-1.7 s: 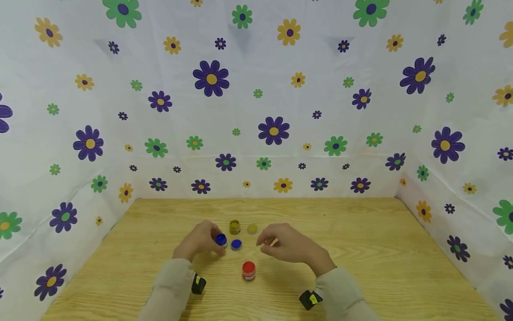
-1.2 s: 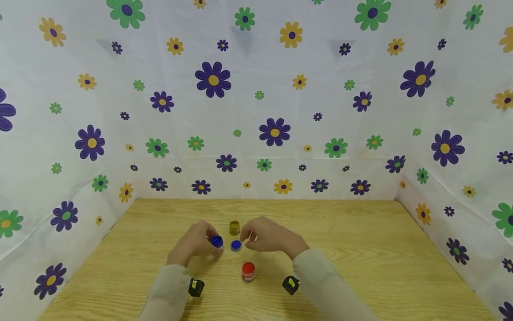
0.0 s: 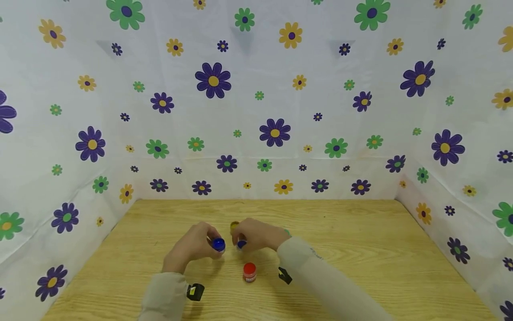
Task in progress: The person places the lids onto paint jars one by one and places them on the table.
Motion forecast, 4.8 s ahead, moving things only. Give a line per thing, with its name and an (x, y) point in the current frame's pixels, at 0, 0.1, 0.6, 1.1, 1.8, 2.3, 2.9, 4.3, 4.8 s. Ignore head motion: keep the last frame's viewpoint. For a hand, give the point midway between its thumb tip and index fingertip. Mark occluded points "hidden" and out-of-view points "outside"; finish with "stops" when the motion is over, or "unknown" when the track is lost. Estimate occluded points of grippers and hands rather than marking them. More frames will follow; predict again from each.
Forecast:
small blue paint jar: (218, 246) (221, 246) (240, 247) (252, 252) stops
blue paint jar lid: (241, 243) (245, 242) (264, 241) (271, 247) (269, 246) (266, 244) (262, 248) stops
left hand: (217, 244) (219, 244) (237, 246) (248, 250) (251, 250) stops
right hand: (231, 241) (234, 240) (252, 240) (259, 245) (257, 243) (255, 241) (251, 245) stops

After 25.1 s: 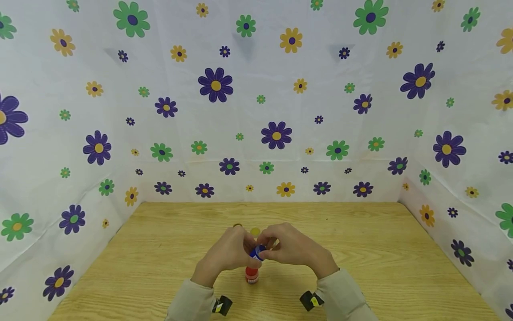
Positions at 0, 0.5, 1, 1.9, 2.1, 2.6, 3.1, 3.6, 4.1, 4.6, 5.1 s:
small blue paint jar: (256, 255) (256, 255) (255, 254) (255, 255) (255, 254) (255, 255) (254, 253) (236, 241) (225, 245) (218, 246) (217, 247)
blue paint jar lid: (261, 252) (261, 252) (260, 250) (260, 251) (261, 252) (261, 251) (259, 250) (237, 238) (226, 241) (218, 242) (217, 242)
left hand: (254, 254) (254, 253) (253, 252) (253, 253) (253, 253) (253, 253) (251, 252) (231, 240) (221, 243) (214, 244) (214, 236)
right hand: (250, 246) (250, 246) (250, 245) (250, 247) (250, 246) (250, 248) (249, 246) (258, 226) (259, 228) stops

